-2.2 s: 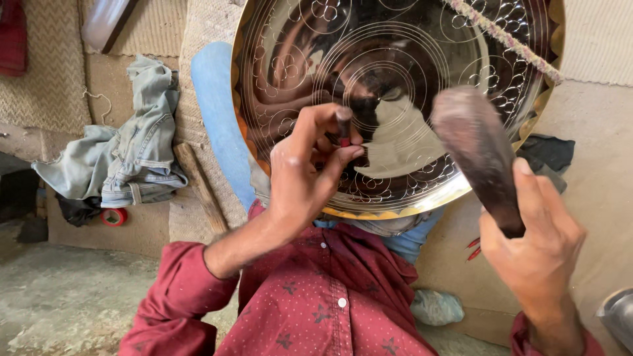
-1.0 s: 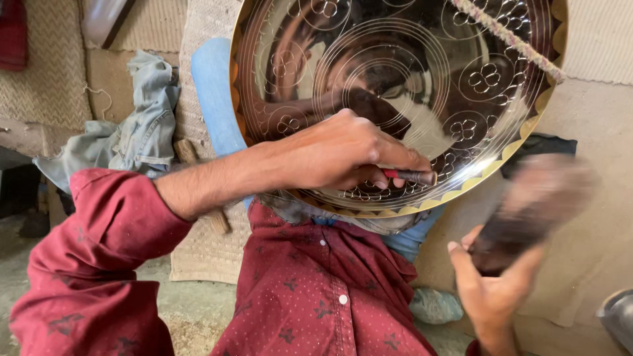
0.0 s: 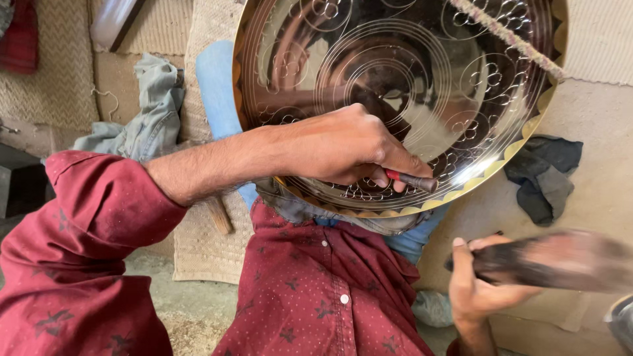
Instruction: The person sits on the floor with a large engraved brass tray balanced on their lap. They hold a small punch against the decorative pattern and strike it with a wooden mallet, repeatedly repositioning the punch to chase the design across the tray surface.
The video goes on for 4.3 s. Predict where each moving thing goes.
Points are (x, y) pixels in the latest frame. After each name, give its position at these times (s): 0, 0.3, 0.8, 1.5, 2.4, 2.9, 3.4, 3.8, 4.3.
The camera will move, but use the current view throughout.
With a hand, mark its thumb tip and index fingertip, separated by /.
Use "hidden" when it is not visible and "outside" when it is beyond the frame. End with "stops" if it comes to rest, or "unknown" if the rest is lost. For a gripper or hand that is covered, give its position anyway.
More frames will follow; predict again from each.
dark wooden mallet: (544, 262) (493, 197) (452, 141) (465, 120) (488, 202) (464, 212) (485, 193) (468, 152) (538, 250)
small metal punch with red tape: (408, 179) (410, 170) (361, 131) (381, 129) (411, 172) (410, 178) (402, 161) (381, 137) (435, 300)
left hand: (385, 185)/(435, 174) (379, 171)/(424, 155) (362, 141)/(362, 113) (368, 138)/(379, 112) (389, 174)/(437, 160) (386, 178)/(440, 168) (383, 167)/(423, 150) (372, 147)/(397, 125) (431, 293)/(447, 292)
right hand: (459, 244)/(535, 249) (465, 226)/(511, 200) (499, 197)/(495, 131) (522, 180)/(514, 99) (461, 238)/(524, 210) (451, 237)/(506, 225) (477, 230)/(530, 206) (492, 202)/(531, 161) (467, 203)/(542, 210)

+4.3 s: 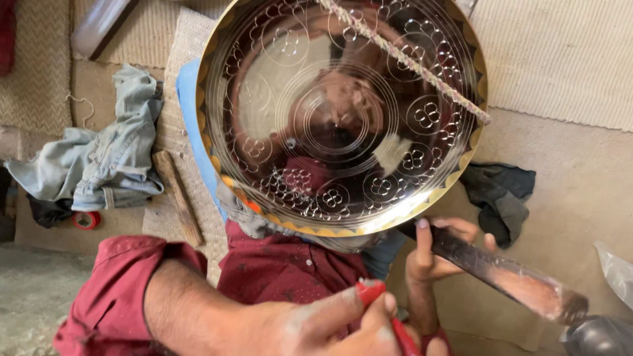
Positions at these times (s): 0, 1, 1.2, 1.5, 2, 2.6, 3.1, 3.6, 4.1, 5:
dark wooden mallet: (494, 270) (511, 239) (517, 270) (521, 271) (449, 212) (438, 227) (448, 241) (487, 244) (522, 288) (482, 241)
small metal punch with red tape: (388, 316) (390, 169) (393, 173) (394, 178) (394, 191) (387, 206) (381, 208) (406, 157) (405, 180) (399, 200)
left hand: (385, 310)/(398, 309) (371, 182)/(415, 152) (375, 183)/(419, 157) (376, 185)/(423, 164) (367, 196)/(425, 185) (365, 213)/(419, 217) (355, 210)/(409, 224) (390, 175)/(426, 141) (385, 190)/(435, 168) (369, 199)/(426, 202)
right hand: (432, 223)/(499, 232) (425, 252)/(476, 233) (460, 265)/(547, 269) (457, 254)/(538, 265) (426, 247)/(488, 230) (412, 246)/(468, 248) (415, 242)/(465, 253) (420, 243)/(488, 246) (463, 257)/(560, 294) (418, 244)/(477, 241)

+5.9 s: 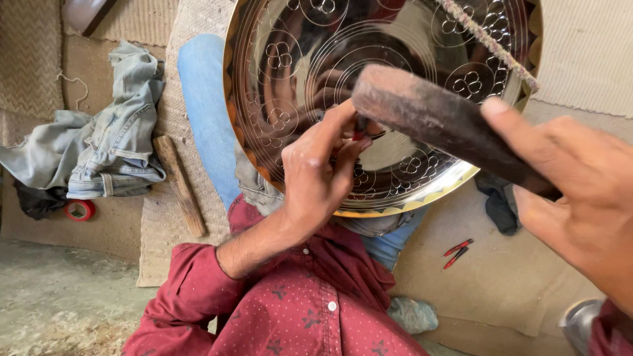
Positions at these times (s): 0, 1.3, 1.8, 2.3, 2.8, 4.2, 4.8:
dark wooden mallet: (450, 127) (487, 150) (507, 213) (484, 145) (463, 86) (489, 155) (516, 187)
small metal punch with red tape: (360, 129) (407, 147) (411, 178) (389, 132) (349, 130) (405, 153) (404, 163)
left hand: (359, 138)/(362, 108) (390, 161)/(424, 131) (386, 184)/(443, 171) (366, 145)/(401, 110) (355, 140)/(347, 113) (389, 160)/(430, 135) (387, 169)/(434, 153)
right hand: (518, 180)/(514, 94) (499, 196)/(534, 143) (457, 230)/(528, 222) (482, 196)/(532, 142) (505, 172)/(479, 86) (488, 201)/(534, 154) (455, 219)/(519, 188)

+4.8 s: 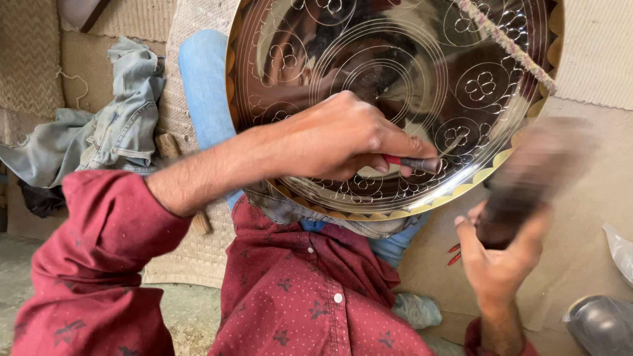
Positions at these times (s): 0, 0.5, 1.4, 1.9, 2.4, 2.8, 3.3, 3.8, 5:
dark wooden mallet: (524, 186) (570, 121) (506, 220) (495, 197) (479, 251) (437, 230) (531, 266) (491, 155) (539, 246)
small metal punch with red tape: (409, 162) (386, 130) (409, 152) (409, 152) (407, 195) (402, 203) (410, 178) (393, 141) (408, 166)
left hand: (392, 168)/(441, 153) (365, 142)/(395, 112) (391, 169)/(426, 132) (389, 167)/(431, 134) (382, 198)/(441, 199) (376, 194)/(431, 208) (386, 185)/(439, 174) (370, 149)/(405, 123) (388, 178)/(432, 155)
right hand: (461, 217)/(528, 187) (501, 185)/(583, 132) (424, 226)/(470, 214) (468, 233)/(526, 223) (421, 244)/(485, 245) (422, 240)/(476, 244) (457, 239)/(527, 242) (484, 205)/(554, 164) (474, 260)/(550, 235)

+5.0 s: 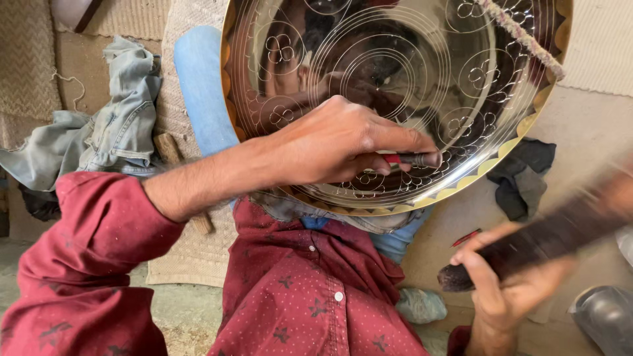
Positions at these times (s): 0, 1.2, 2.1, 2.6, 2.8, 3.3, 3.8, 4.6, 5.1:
dark wooden mallet: (544, 237) (515, 215) (506, 195) (458, 201) (518, 253) (525, 252) (462, 177) (470, 113) (570, 146)
small metal punch with red tape: (409, 159) (408, 171) (410, 163) (405, 167) (407, 147) (404, 170) (399, 155) (371, 129) (389, 137)
left hand: (389, 172)/(434, 147) (384, 176)/(439, 165) (389, 167)/(440, 148) (387, 169)/(431, 156) (391, 165)/(424, 132) (382, 181)/(433, 157) (379, 162)/(420, 132) (365, 148)/(374, 106) (369, 150)/(398, 111)
right hand: (478, 253)/(555, 226) (444, 232)/(508, 220) (458, 228)/(537, 213) (444, 232)/(493, 223) (431, 222)/(471, 222) (445, 241)/(533, 251) (459, 221)/(506, 185) (508, 177)/(534, 125) (492, 194)/(586, 142)

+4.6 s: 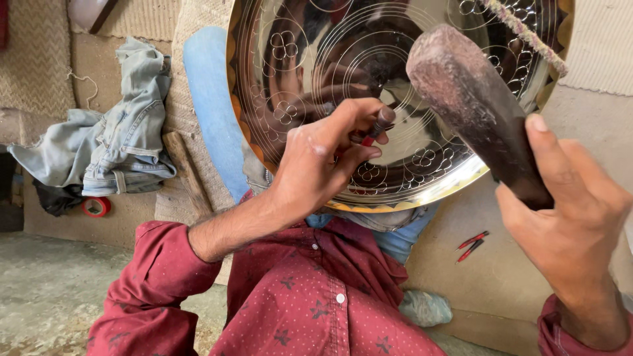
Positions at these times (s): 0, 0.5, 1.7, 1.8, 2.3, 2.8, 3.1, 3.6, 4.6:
dark wooden mallet: (477, 114) (578, 147) (449, 232) (476, 242) (540, 258) (478, 173) (493, 162) (478, 228) (498, 163)
small metal punch with red tape: (377, 129) (394, 137) (409, 203) (416, 175) (407, 179) (389, 145) (390, 151) (403, 195) (391, 160)
left hand: (370, 147)/(379, 106) (374, 150)/(403, 111) (387, 195)/(428, 202) (395, 181)/(438, 170) (381, 184)/(432, 169) (379, 162)/(397, 125) (379, 165)/(402, 134) (378, 205)/(428, 194) (367, 170)/(400, 140)
right hand: (515, 179)/(541, 126) (498, 195)/(594, 142) (424, 240)/(477, 241) (424, 240)/(488, 238) (457, 244)/(554, 253) (490, 220)/(533, 183) (487, 220)/(533, 170) (433, 252)/(484, 228) (480, 220)/(532, 159)

